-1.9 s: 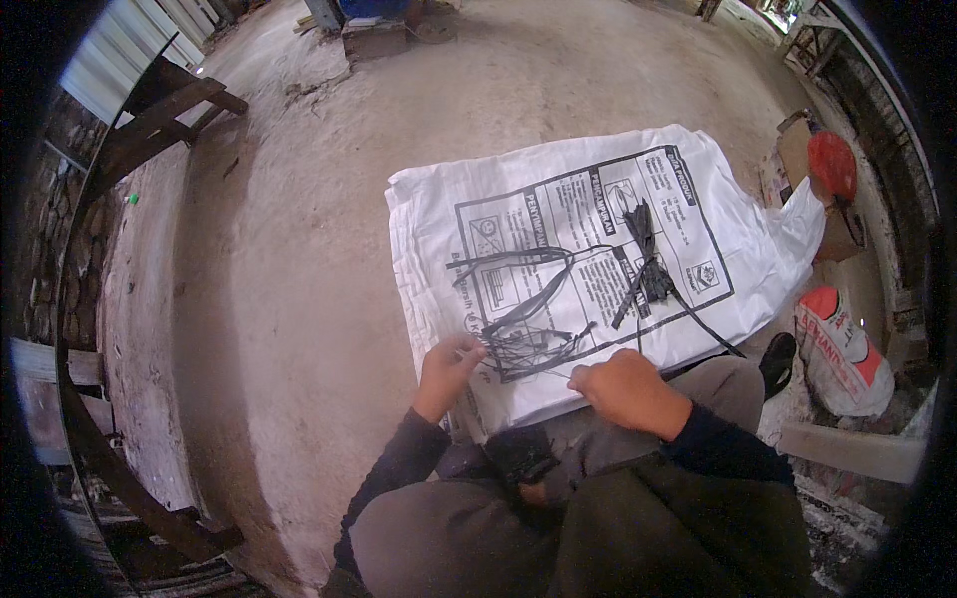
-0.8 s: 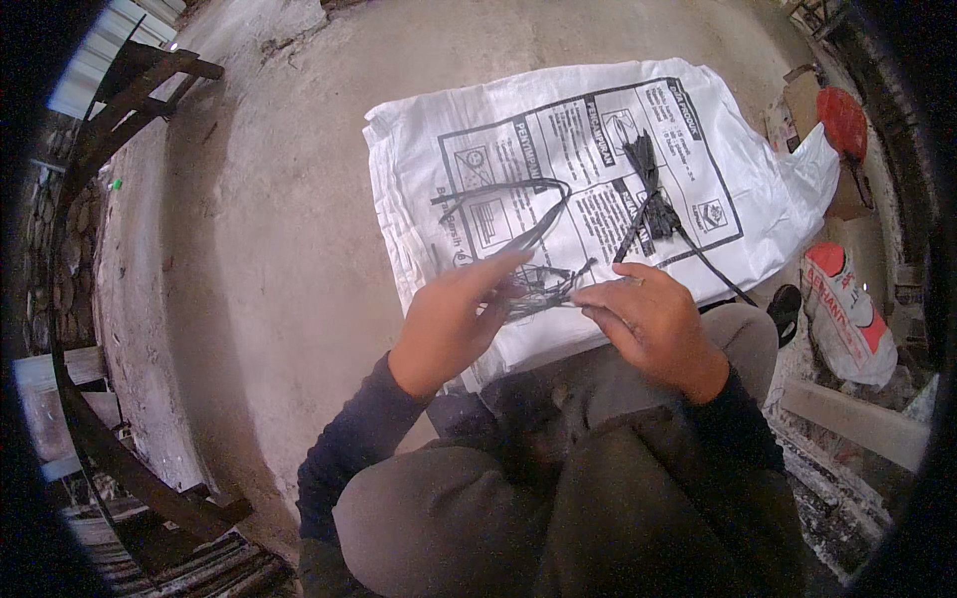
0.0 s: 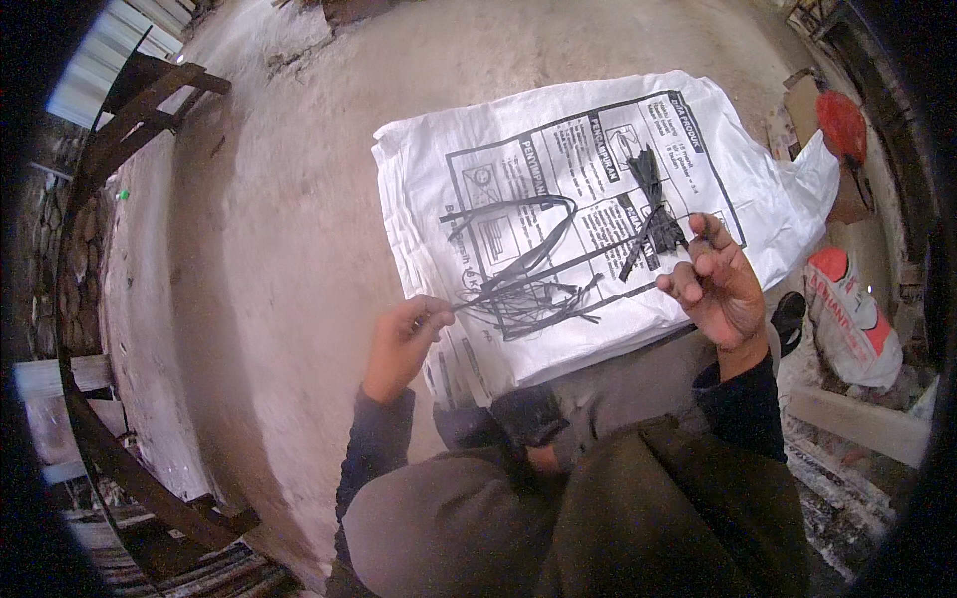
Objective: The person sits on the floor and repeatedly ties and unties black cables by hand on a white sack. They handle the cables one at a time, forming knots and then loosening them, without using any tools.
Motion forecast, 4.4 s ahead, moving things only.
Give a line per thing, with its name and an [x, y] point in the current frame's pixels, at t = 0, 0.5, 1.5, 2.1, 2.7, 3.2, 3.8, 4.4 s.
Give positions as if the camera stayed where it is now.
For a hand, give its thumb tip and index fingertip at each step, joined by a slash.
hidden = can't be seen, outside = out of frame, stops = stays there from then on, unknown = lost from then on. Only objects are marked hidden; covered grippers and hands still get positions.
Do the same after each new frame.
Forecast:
thin black cable: [568, 266] [538, 295] [581, 298] [550, 334] [565, 327] [567, 341] [558, 338] [555, 333]
left hand: [448, 318]/[450, 316] [493, 313]/[499, 311] [584, 301]/[577, 306] [555, 314]/[545, 324] [565, 334]/[548, 341] [564, 360]/[544, 351] [556, 357]/[545, 328] [537, 340]/[531, 324]
right hand: [721, 252]/[682, 215] [595, 314]/[585, 300] [581, 320]/[581, 309] [581, 350]/[567, 338] [590, 336]/[587, 322] [574, 331]/[570, 321] [570, 341]/[565, 330] [576, 337]/[554, 336]

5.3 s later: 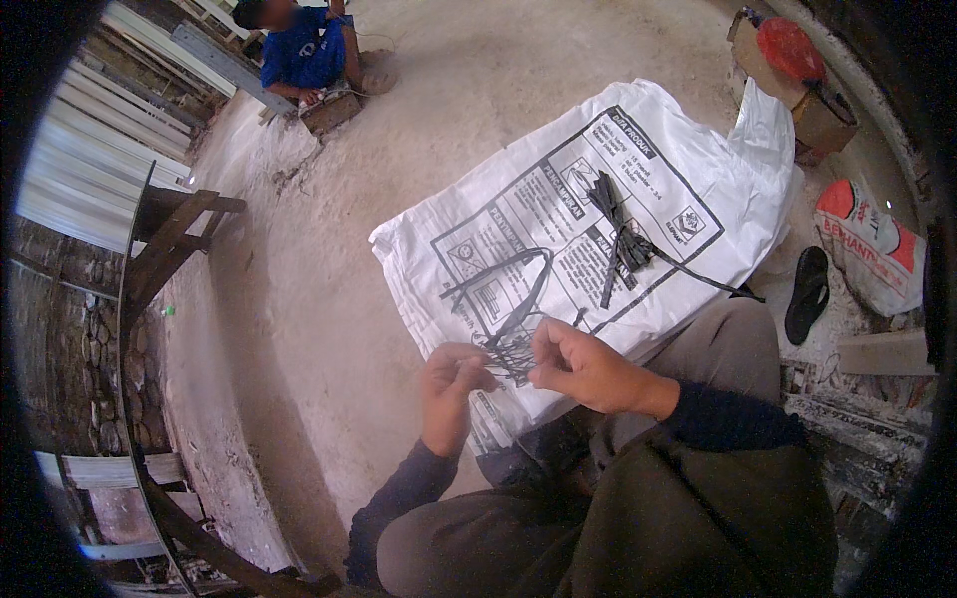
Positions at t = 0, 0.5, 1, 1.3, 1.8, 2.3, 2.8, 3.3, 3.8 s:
thin black cable: [510, 369] [519, 341] [545, 328] [522, 340] [543, 360] [517, 363] [527, 372] [530, 361] [517, 406]
left hand: [477, 359]/[479, 359] [539, 399]/[529, 357] [516, 380]/[514, 363] [508, 371]/[503, 361] [533, 407]/[521, 364] [471, 362]/[462, 359] [502, 377]/[500, 377] [501, 407]/[494, 408] [481, 372]/[477, 373]
right hand: [533, 380]/[539, 363] [540, 384]/[521, 367] [550, 328]/[538, 331] [561, 325]/[535, 324] [568, 342]/[565, 325] [567, 386]/[563, 369] [557, 390]/[565, 376] [570, 316]/[575, 309] [575, 439]/[554, 435]

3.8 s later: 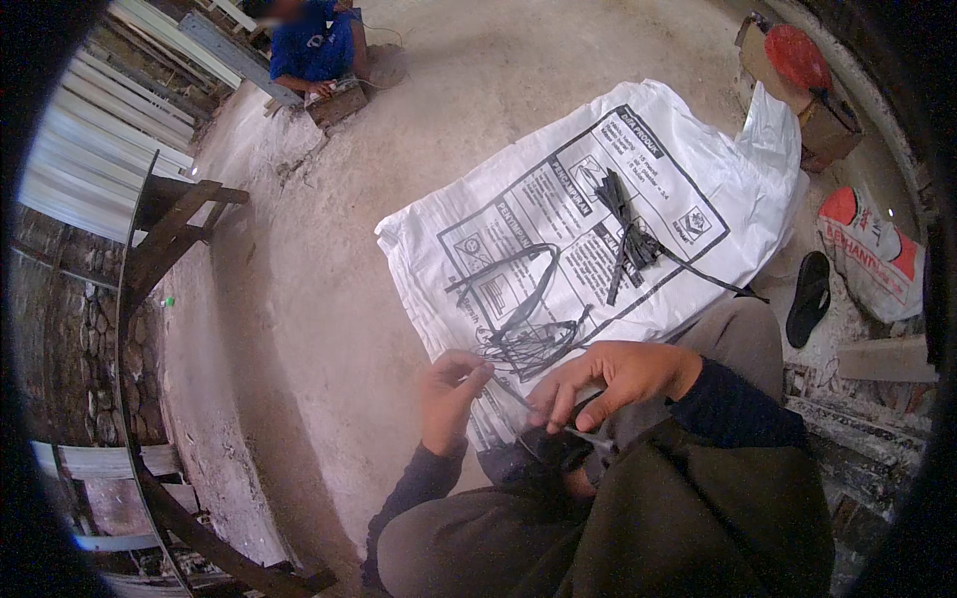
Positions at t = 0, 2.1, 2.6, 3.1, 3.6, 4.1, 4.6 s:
thin black cable: [523, 401] [507, 397] [525, 399] [511, 419] [521, 384] [552, 376] [503, 410]
left hand: [487, 366]/[483, 367] [477, 370]/[470, 373] [489, 373]/[487, 375] [482, 369]/[477, 374] [496, 375]/[498, 378] [529, 451]/[526, 446] [475, 370]/[469, 369]
right hand: [582, 433]/[561, 429] [576, 416]/[550, 427] [574, 431]/[561, 424] [558, 441]/[534, 446] [546, 401]/[546, 389] [567, 320]/[560, 312] [562, 449]/[537, 441]

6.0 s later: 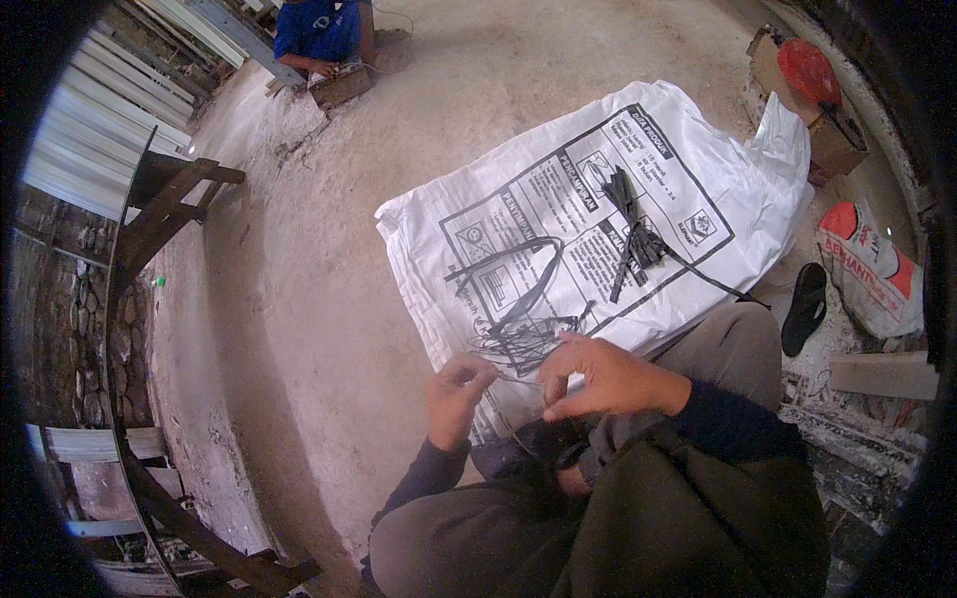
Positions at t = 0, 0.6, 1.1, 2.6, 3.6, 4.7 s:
thin black cable: [519, 381] [559, 369] [504, 356] hidden hidden hidden
flat black cable strip: [558, 250] [558, 250] [558, 250] [530, 259] [640, 194] [570, 304]
left hand: [494, 376]/[493, 376] [547, 438]/[547, 435] [453, 355]/[454, 353] [467, 332]/[460, 326] [589, 282]/[590, 283] [557, 296]/[559, 285]
right hand: [556, 411]/[553, 402] [559, 320]/[554, 316] [566, 364]/[566, 362] [539, 266]/[538, 268] [641, 176]/[637, 168] [578, 305]/[574, 281]

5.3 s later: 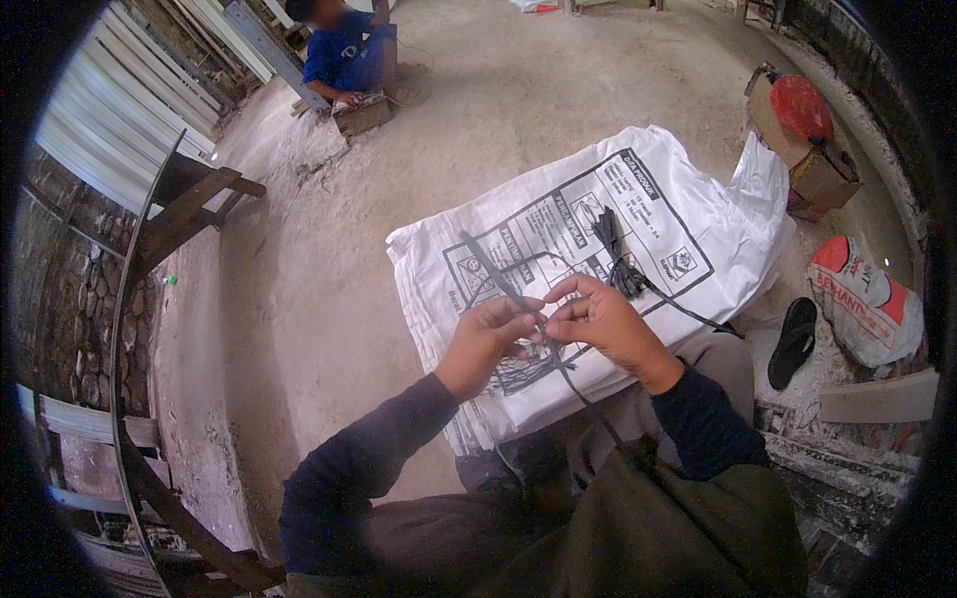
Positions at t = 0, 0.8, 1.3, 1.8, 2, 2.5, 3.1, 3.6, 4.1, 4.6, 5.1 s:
left hand: [532, 319]/[538, 308] [524, 314]/[530, 304] [525, 312]/[529, 304] [521, 308]/[526, 303] [519, 308]/[525, 301] [534, 323]/[534, 298] [535, 324]/[532, 300] [531, 328]/[531, 305] [531, 324]/[535, 305] [540, 323]/[532, 325] [539, 321]/[537, 328]
right hand: [551, 327]/[549, 304] [548, 352]/[541, 307] [541, 350]/[540, 305] [543, 352]/[538, 309] [543, 351]/[537, 310] [545, 345]/[542, 306] [548, 330]/[545, 305] [547, 332]/[548, 311] [550, 322]/[560, 307] stops

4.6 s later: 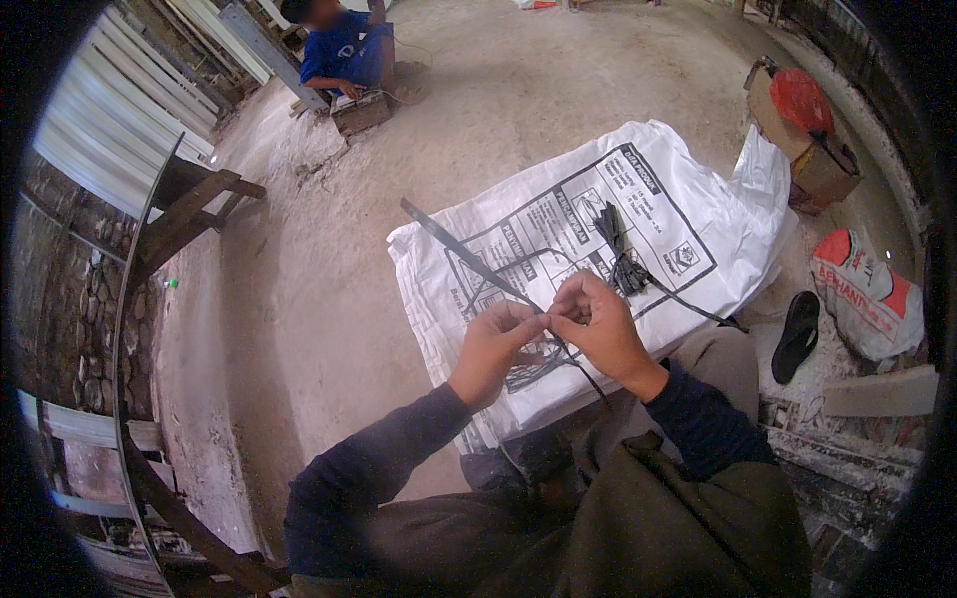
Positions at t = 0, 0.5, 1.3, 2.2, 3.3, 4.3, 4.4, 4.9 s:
flat black cable strip: [543, 317] [546, 320] [548, 324] [553, 294] [422, 252] [502, 278] [464, 269] [347, 257]
left hand: [544, 320]/[536, 322] [544, 317]/[541, 325] [546, 326]/[540, 335] [498, 293]/[503, 299] [432, 252]/[437, 253] [489, 283]/[496, 285] [458, 267]/[464, 269] [352, 254]/[355, 256]
right hand: [551, 318]/[563, 303] [553, 318]/[570, 302] [558, 326]/[565, 309] [592, 297]/[599, 280] [652, 232]/[654, 214] [556, 314]/[567, 326] [578, 299]/[582, 315] [841, 223]/[831, 224]

